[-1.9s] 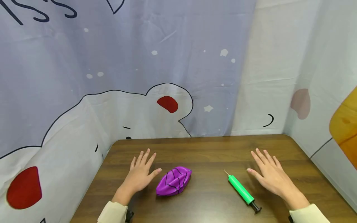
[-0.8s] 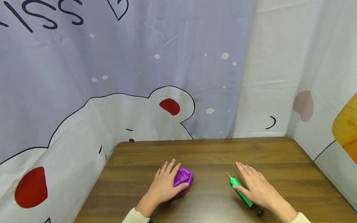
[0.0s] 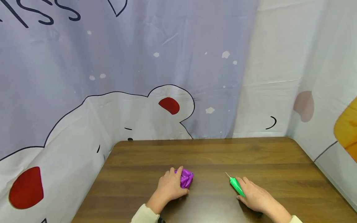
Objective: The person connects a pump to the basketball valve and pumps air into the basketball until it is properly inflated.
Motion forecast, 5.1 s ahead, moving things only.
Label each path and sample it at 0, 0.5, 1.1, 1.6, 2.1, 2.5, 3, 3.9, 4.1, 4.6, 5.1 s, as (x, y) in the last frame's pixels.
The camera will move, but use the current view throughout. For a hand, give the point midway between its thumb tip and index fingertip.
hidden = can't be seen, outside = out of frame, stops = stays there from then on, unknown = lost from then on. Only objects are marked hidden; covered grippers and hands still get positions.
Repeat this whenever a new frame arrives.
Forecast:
small purple basketball: (180, 181) (182, 177) (183, 177) (187, 188) (186, 186) (187, 189) (188, 192) (187, 189) (186, 188) (184, 187) (186, 190)
green hand pump: (241, 191) (240, 186) (232, 179) (228, 179) (227, 181) (227, 179) (229, 176) (227, 184) (225, 183) (226, 180) (227, 178)
left hand: (184, 177) (184, 173) (184, 171) (193, 174) (192, 174) (193, 179) (195, 183) (195, 183) (192, 180) (190, 177) (194, 181)
right hand: (233, 186) (234, 182) (225, 176) (217, 175) (217, 177) (217, 175) (219, 175) (213, 182) (213, 180) (215, 177) (217, 174)

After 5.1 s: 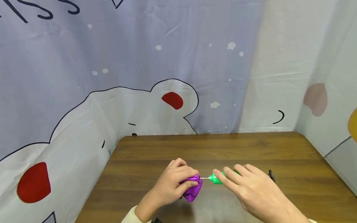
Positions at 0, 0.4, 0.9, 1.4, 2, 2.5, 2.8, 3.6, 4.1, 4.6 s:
small purple basketball: (190, 188) (188, 187) (189, 185) (188, 184) (189, 184) (189, 186) (188, 184) (186, 183) (178, 183) (178, 182)
green hand pump: (231, 178) (227, 175) (226, 175) (228, 174) (229, 169) (227, 168) (224, 171) (219, 173) (209, 173) (211, 173)
left hand: (197, 178) (197, 177) (197, 176) (196, 174) (198, 172) (198, 174) (198, 174) (196, 173) (187, 172) (190, 171)
right hand: (222, 173) (216, 172) (215, 171) (217, 168) (219, 166) (212, 168) (211, 168) (208, 168) (213, 173) (217, 173)

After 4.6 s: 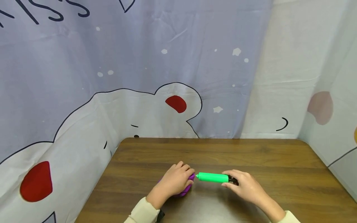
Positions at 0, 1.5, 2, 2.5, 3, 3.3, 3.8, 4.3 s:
small purple basketball: (180, 185) (173, 180) stops
left hand: (192, 175) (219, 173) (217, 176) (217, 176) (216, 173) stops
right hand: (219, 178) (227, 167) (233, 166) (256, 163) (240, 162) (230, 167) (254, 165) (232, 165)

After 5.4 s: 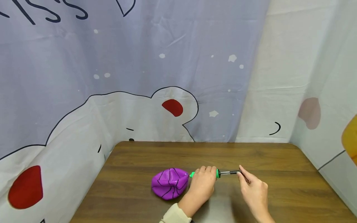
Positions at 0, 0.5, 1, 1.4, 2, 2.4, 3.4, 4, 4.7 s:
right hand: (235, 167) (226, 171) (245, 166) (242, 166) (225, 170) (243, 167) (233, 169) (242, 167) (225, 171)

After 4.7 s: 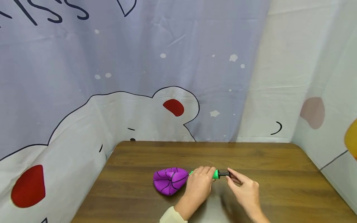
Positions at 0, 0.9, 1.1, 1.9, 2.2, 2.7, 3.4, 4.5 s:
right hand: (226, 171) (227, 170) (222, 172) (246, 167) (237, 168) (223, 171) (245, 167) (230, 170)

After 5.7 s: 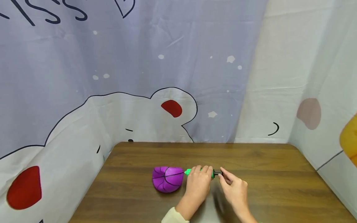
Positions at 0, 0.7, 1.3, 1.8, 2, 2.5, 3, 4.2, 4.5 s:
right hand: (218, 170) (242, 168) (222, 170) (228, 171) (238, 169) (239, 168) (220, 173) (229, 170) (219, 172)

